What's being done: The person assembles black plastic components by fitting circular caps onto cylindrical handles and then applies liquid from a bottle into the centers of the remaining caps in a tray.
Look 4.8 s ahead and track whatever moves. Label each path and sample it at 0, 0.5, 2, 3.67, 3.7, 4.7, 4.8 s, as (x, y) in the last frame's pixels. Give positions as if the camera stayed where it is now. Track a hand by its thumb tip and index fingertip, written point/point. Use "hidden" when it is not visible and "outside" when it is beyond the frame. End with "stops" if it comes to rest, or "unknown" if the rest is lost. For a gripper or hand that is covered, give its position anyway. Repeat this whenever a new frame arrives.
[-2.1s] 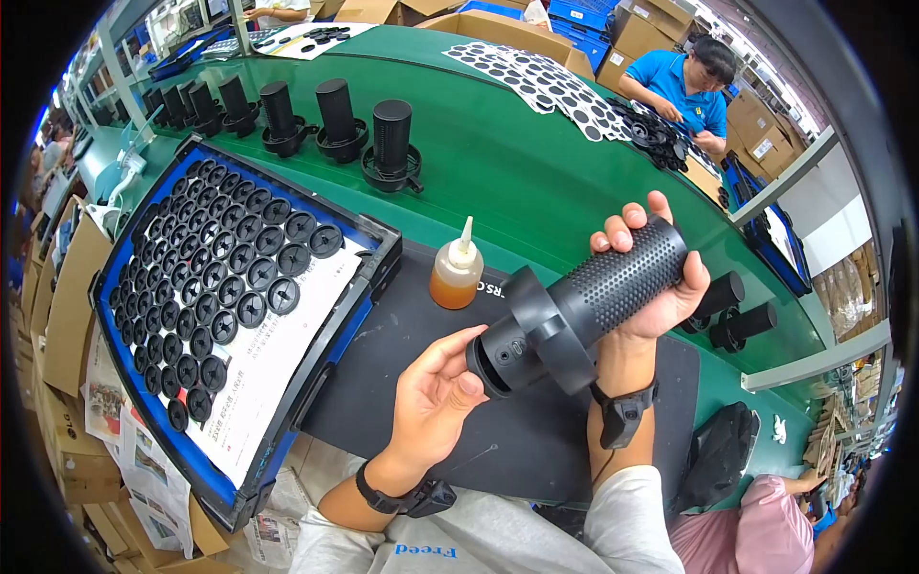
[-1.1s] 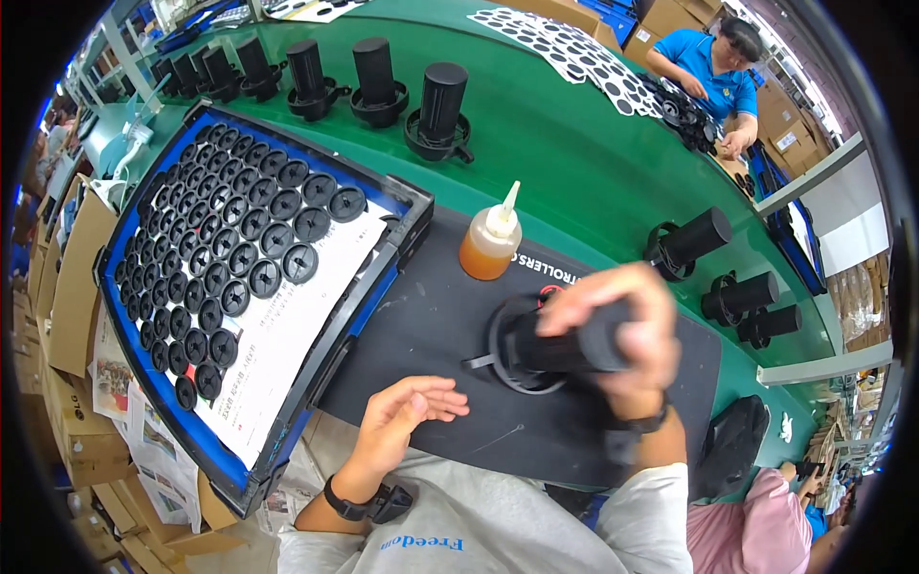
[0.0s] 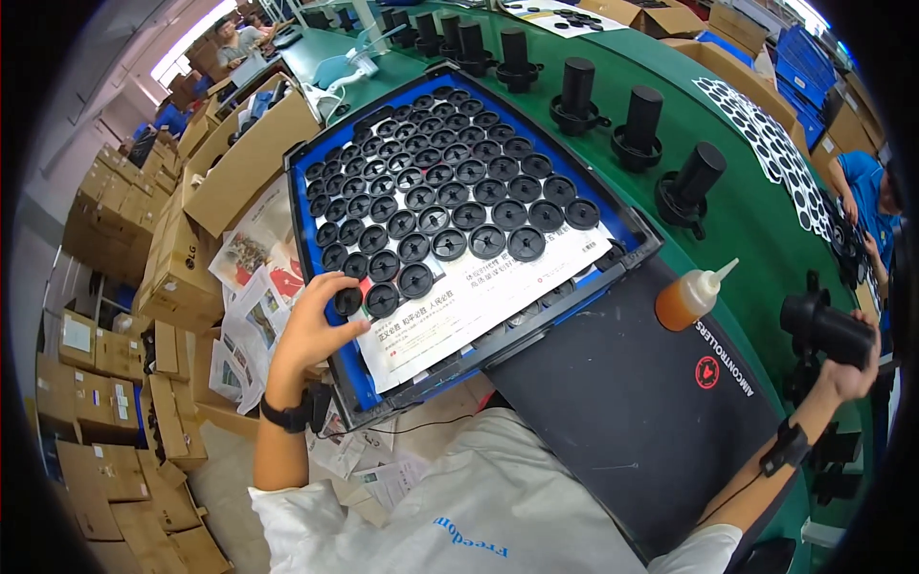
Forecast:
black cylindrical handle: (826, 327) (788, 309) hidden hidden hidden (836, 366) (836, 366)
black cylindrical handle: (691, 187) (691, 187) (839, 361) (791, 386) (791, 387) (769, 393) (766, 390)
black circular cap: (346, 300) (358, 303) (690, 404) (716, 400) (717, 401) (688, 389) (685, 390)
left hand: (372, 333)/(356, 288) (371, 322)/(354, 288) (666, 402)/(690, 371) (708, 445)/(718, 365) (709, 445)/(719, 366) (689, 411)/(696, 356) (683, 411)/(693, 356)
right hand: (868, 346)/(869, 318) (823, 285)/(827, 281) (856, 358)/(864, 315) (864, 400)/(852, 333) (864, 399)/(853, 333) (846, 380)/(837, 358) (843, 377)/(832, 355)

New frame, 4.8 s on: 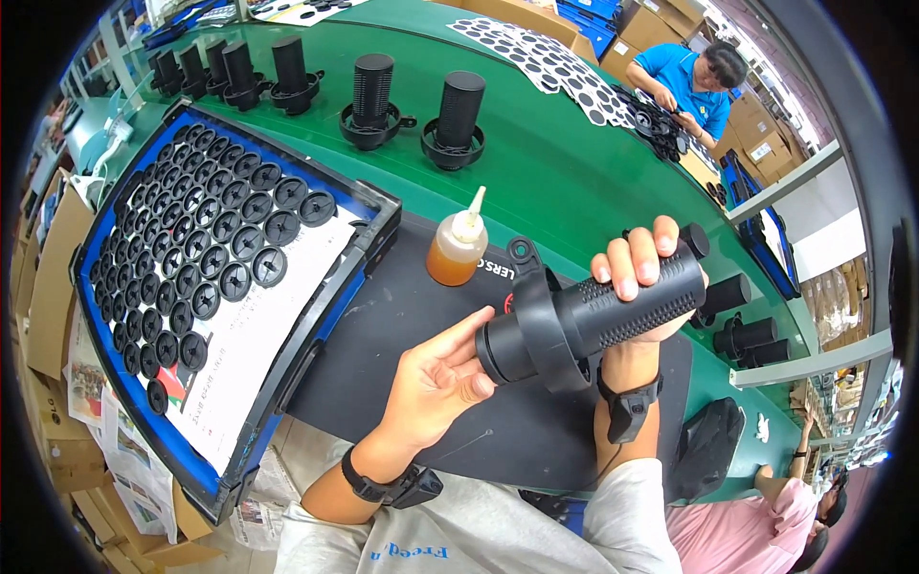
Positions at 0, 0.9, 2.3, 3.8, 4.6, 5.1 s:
black cylindrical handle: (592, 313) (531, 330) (744, 324) stops
black cylindrical handle: (457, 121) (457, 121) (457, 121) (656, 281) (626, 365) (502, 371)
black circular cap: (157, 396) (157, 396) (193, 489) (513, 344) hidden hidden
left hand: (493, 378)/(486, 309) (380, 534)/(410, 468) (226, 512)/(179, 452) (544, 396)/(502, 296) (448, 440)/(436, 363) outside/(366, 509)
right hand: (696, 263)/(668, 246) (589, 299)/(532, 289) (626, 167)/(633, 140) (716, 240)/(672, 191) (727, 337)/(677, 257) (546, 342)/(500, 315)

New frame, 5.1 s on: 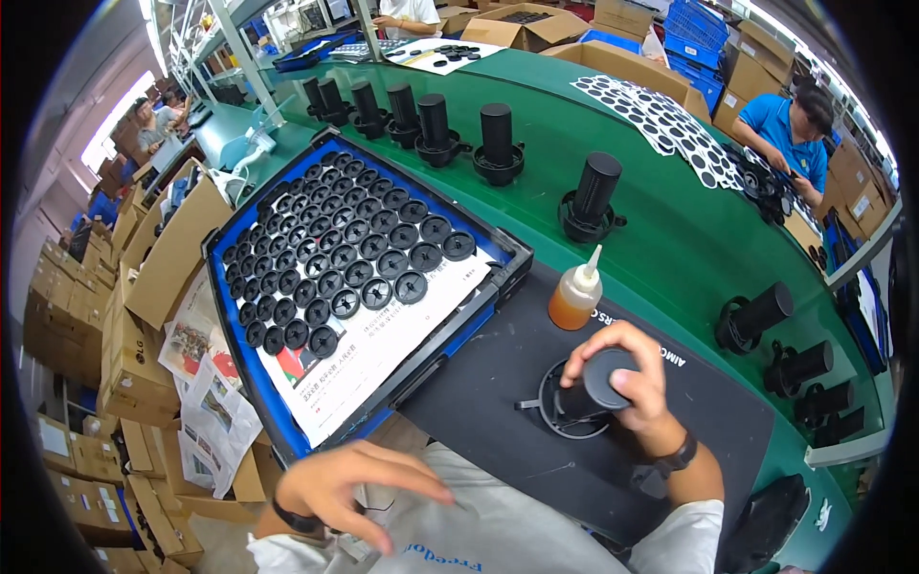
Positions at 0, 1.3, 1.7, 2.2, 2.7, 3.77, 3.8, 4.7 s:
black cylindrical handle: (589, 390) (783, 344) stops
black cylindrical handle: (592, 197) (592, 197) (622, 215) (736, 334) (682, 337) (638, 343) (638, 342) (589, 396)
black circular cap: hidden (370, 471) (474, 409) (562, 377) (578, 386) (577, 401) (577, 401) hidden
left hand: (401, 549)/(446, 490) (373, 491)/(382, 419) (482, 445)/(472, 372) (573, 406)/(556, 329) (602, 412)/(568, 349) (598, 441)/(566, 370) (597, 442)/(568, 369) (370, 540)/(405, 482)
right hand: (630, 376)/(598, 352) (730, 249)/(737, 224) (634, 199)/(647, 172) (781, 304)/(778, 263) (751, 281)/(722, 255) (780, 314)/(742, 258) (782, 316)/(744, 258) (631, 387)/(600, 377)

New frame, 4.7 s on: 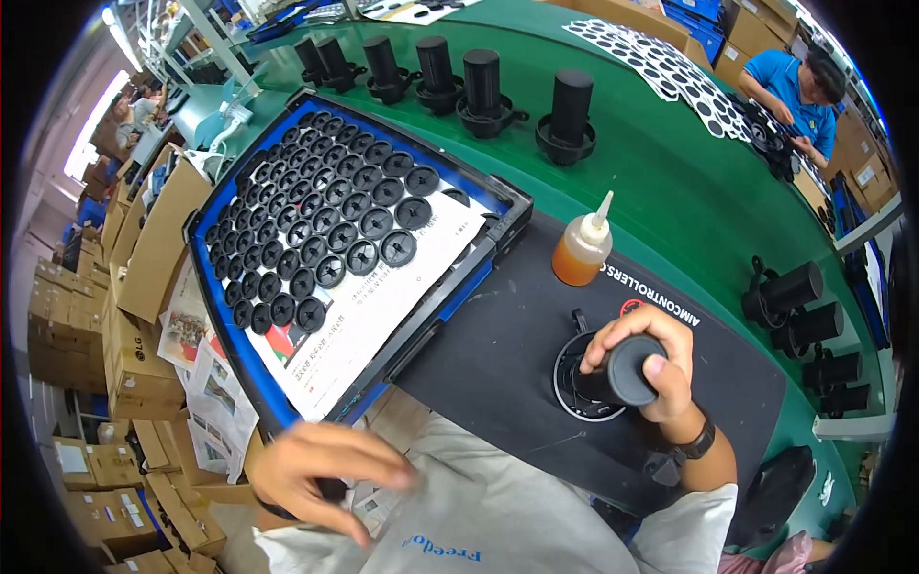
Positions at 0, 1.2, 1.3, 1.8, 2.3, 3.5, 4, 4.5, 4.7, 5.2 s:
black cylindrical handle: (610, 373) (742, 257) (820, 343) stops
black cylindrical handle: (569, 116) (569, 116) (569, 116) (569, 116) (749, 183) (771, 316) (688, 310) (673, 370) (651, 358) (664, 371)
black circular cap: hidden (401, 237) (395, 322) (458, 437) (535, 398) (649, 340) (587, 335) hidden hidden hidden
left hand: (376, 529)/(409, 467) (413, 262)/(390, 221) (397, 363)/(386, 295) (463, 474)/(473, 413) (523, 390)/(555, 371) (660, 382)/(649, 319) (618, 380)/(591, 294) (355, 551)/(389, 484) (381, 389)/(380, 313) (396, 271)/(407, 224)
right hand: (654, 361)/(619, 346) (786, 232)/(793, 226) (802, 239)/(817, 232) (621, 135)/(631, 91) (768, 180)/(790, 167) (827, 282)/(791, 237) (779, 266)/(742, 228) (756, 381)/(701, 333) (700, 351)/(653, 333) (701, 358)/(661, 336)

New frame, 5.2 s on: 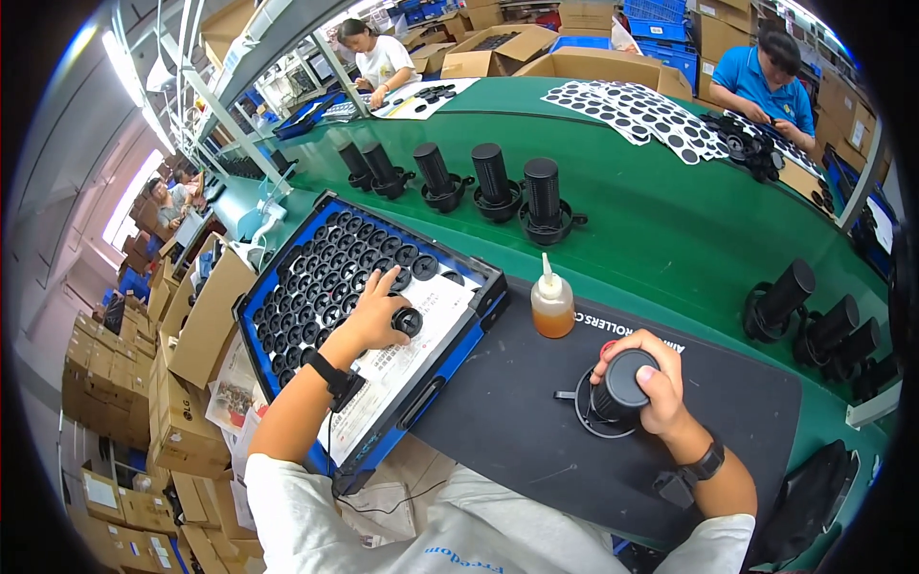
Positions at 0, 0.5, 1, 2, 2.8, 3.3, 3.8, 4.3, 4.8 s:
black cylindrical handle: (615, 390) (716, 283) (762, 282) stops
black cylindrical handle: (543, 201) (543, 201) (543, 201) (657, 232) (678, 314) (656, 324) (628, 341) (603, 379) (617, 354)
black circular cap: (406, 321) (319, 459) (506, 462) (490, 408) (579, 380) (581, 385) hidden hidden hidden
left hand: (402, 344)/(408, 305) (318, 485)/(328, 424) (502, 477)/(526, 435) (474, 433)/(492, 376) (550, 388)/(585, 339) (564, 384)/(591, 350) (543, 369)/(584, 377) (507, 439)/(537, 417) (340, 479)/(354, 434)
right hand: (643, 370)/(611, 361) (765, 259)/(743, 241) (758, 219)/(759, 206) (693, 195)/(719, 172) (773, 267)/(720, 204) (777, 287)/(719, 206) (749, 305)/(673, 237) (691, 344)/(629, 329) (682, 309)/(644, 300)

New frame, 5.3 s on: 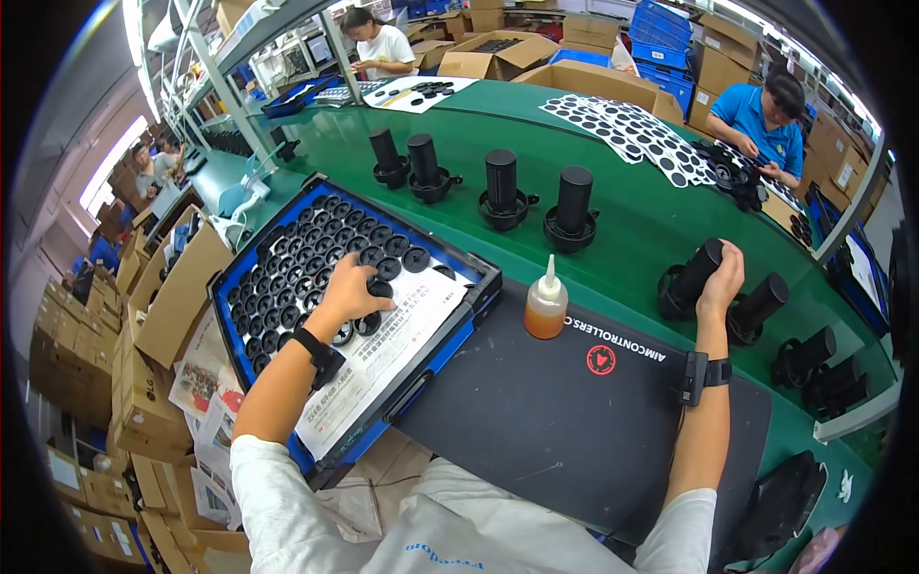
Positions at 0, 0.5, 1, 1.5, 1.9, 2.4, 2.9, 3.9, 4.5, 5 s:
black cylindrical handle: (692, 278) (691, 278) (730, 295) stops
black cylindrical handle: (572, 208) (572, 208) (572, 208) (644, 227) (670, 303) (625, 306) (615, 311) (636, 340) (694, 286) (706, 271)
black circular cap: (379, 290) (346, 265) (427, 482) (509, 400) (558, 361) (543, 349) (537, 353) hidden hidden hidden
black circular cap: hidden (362, 321) (362, 321) (362, 321) (362, 321) (362, 321) (362, 321) (362, 321) (360, 320) (367, 508)
left hand: (387, 306)/(372, 270) (361, 282)/(343, 254) (424, 508)/(435, 464) (486, 395)/(513, 374) (525, 355)/(552, 332) (551, 383)/(534, 334) (554, 385)/(532, 329) (357, 371)/(360, 319) (360, 341)/(357, 306) (373, 537)/(388, 488)
right hand: (727, 249)/(719, 240) (726, 245)/(716, 238) (647, 198)/(653, 178) (685, 203)/(708, 187) (765, 267)/(725, 223) (728, 265)/(688, 227) (721, 294)/(681, 235) (711, 332)/(671, 298) (733, 255)/(727, 246) (628, 203)/(644, 170)

